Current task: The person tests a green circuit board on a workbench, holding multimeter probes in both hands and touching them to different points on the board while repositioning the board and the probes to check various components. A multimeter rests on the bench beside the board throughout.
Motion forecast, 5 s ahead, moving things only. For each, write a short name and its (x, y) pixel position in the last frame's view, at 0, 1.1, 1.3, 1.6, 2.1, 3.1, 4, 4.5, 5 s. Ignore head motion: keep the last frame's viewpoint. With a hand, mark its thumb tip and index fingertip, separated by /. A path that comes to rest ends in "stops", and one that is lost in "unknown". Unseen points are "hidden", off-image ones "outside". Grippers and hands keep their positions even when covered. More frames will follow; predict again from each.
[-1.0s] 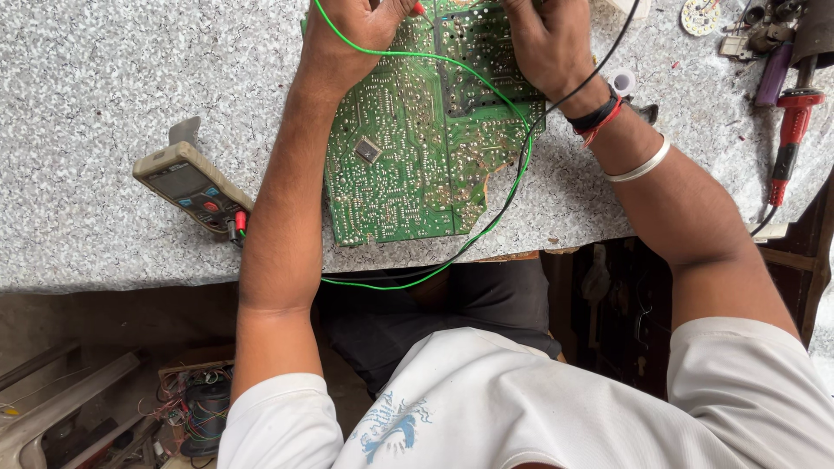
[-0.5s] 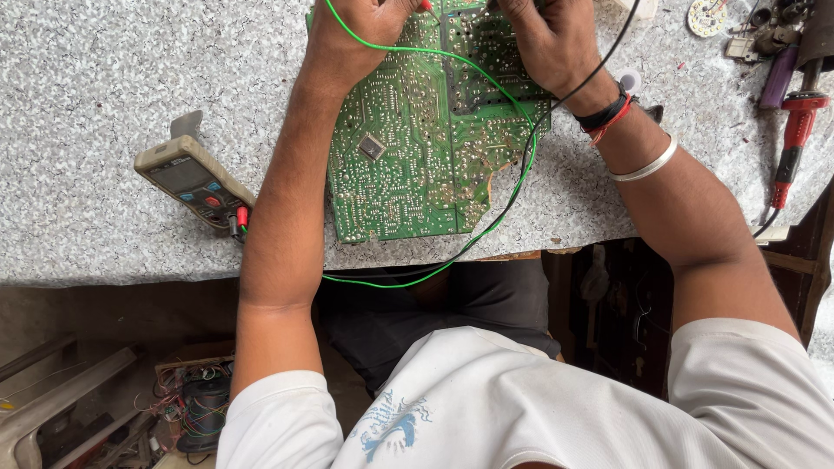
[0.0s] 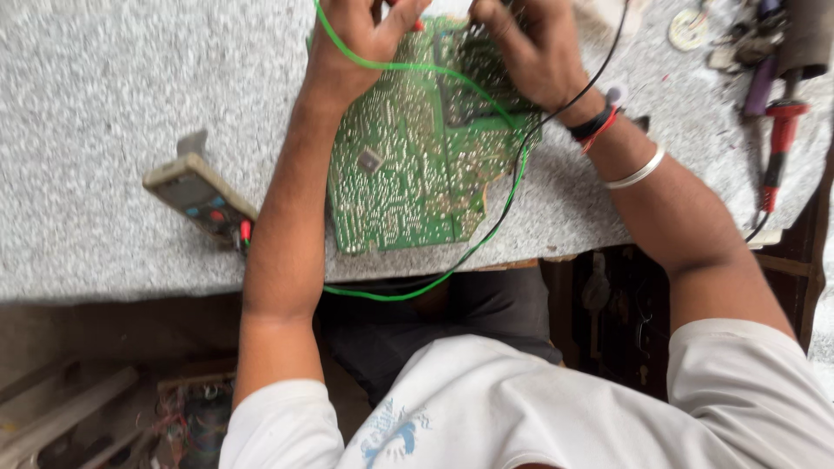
red multimeter probe with green lead: (407, 12) outside outside outside outside outside stops
right hand: (482, 13)/(477, 9) (466, 23)/(467, 14) (467, 21)/(468, 15) (468, 26)/(467, 17) (463, 22)/(467, 15) (460, 29)/(464, 18) stops

